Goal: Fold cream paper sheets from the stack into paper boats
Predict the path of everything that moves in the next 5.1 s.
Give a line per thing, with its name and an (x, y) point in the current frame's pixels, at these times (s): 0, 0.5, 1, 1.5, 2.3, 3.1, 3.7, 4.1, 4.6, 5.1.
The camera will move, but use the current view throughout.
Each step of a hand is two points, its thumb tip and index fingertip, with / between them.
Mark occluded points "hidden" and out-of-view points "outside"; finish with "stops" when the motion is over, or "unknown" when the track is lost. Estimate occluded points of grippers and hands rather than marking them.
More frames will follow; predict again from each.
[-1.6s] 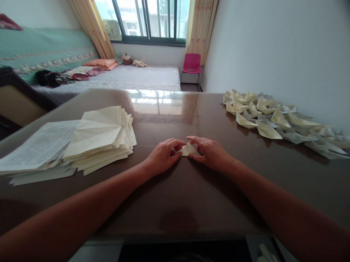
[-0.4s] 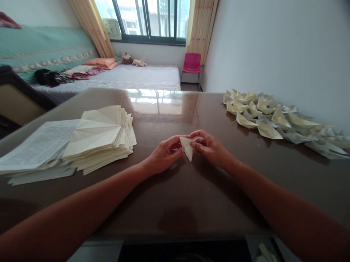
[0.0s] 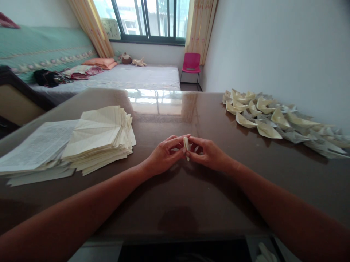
folded cream paper boat: (186, 147) (188, 150) (186, 154) stops
left hand: (188, 151)/(193, 138) (186, 154)/(193, 141) (182, 156)/(192, 140) (183, 154)/(191, 139) (185, 152)/(186, 146) (181, 157)/(183, 158) (184, 161)/(186, 161) (181, 165)/(193, 162) (184, 168)/(192, 163) (185, 169)/(193, 166)
right hand: (186, 154)/(182, 145) (188, 154)/(185, 151) (190, 154)/(183, 147) (188, 152)/(188, 150) (192, 149)/(193, 147) (197, 157)/(191, 158) (196, 158)/(194, 159) (195, 159)/(192, 157) (191, 156)/(188, 158) (190, 154)/(187, 148)

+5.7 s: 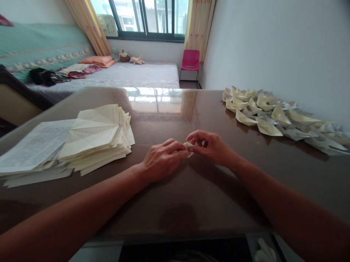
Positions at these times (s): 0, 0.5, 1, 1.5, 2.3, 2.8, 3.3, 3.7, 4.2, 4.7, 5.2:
left hand: (181, 156)/(189, 154) (183, 150)/(182, 150) (183, 154)/(186, 152) (181, 151)/(183, 149) (176, 150)/(180, 149) (176, 151)/(177, 151) (184, 156)/(181, 155) (184, 157)/(182, 154) (182, 152)/(181, 153) (182, 152)/(178, 154) (183, 149)/(176, 152)
right hand: (189, 149)/(188, 143) (188, 150)/(188, 150) (191, 154)/(188, 152) (195, 149)/(193, 150) (197, 151)/(192, 148) (202, 150)/(199, 151) (192, 158)/(187, 152) (192, 157)/(192, 156) (194, 154)/(196, 149) (195, 152)/(202, 148) (195, 149)/(203, 146)

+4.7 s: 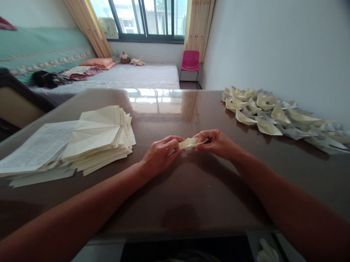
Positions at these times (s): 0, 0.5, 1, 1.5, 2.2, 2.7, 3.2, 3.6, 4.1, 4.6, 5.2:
folded cream paper boat: (189, 143) (189, 144) (188, 147) (187, 149) (187, 147) (186, 148) (188, 148) (189, 146) (191, 148) (191, 137) (273, 103)
left hand: (183, 152)/(178, 154) (183, 149)/(176, 152) (186, 152)/(185, 150) (189, 151)/(187, 152) (184, 154)/(183, 154) (184, 154)/(181, 157) (180, 154)/(182, 149) (178, 152)/(181, 156) (182, 154)/(182, 159) (179, 145)/(186, 131) (177, 144)/(183, 140)
right hand: (195, 152)/(202, 148) (195, 148)/(203, 146) (192, 151)/(198, 145) (189, 152)/(192, 149) (191, 154)/(194, 149) (190, 153)/(192, 152) (194, 151)/(196, 149) (198, 145)/(198, 142) (194, 151)/(190, 147) (193, 139)/(192, 137) (274, 105)/(273, 108)

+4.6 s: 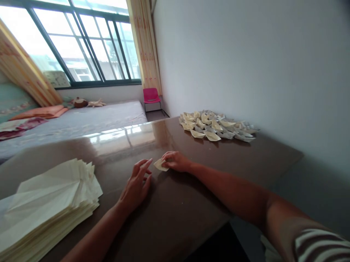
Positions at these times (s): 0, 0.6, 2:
folded cream paper boat: (161, 164) (209, 121) hidden
left hand: (150, 177)/(154, 162) (150, 177)/(155, 171) (54, 223)/(64, 194)
right hand: (163, 166)/(162, 165) (209, 122)/(211, 124) (164, 164)/(160, 159)

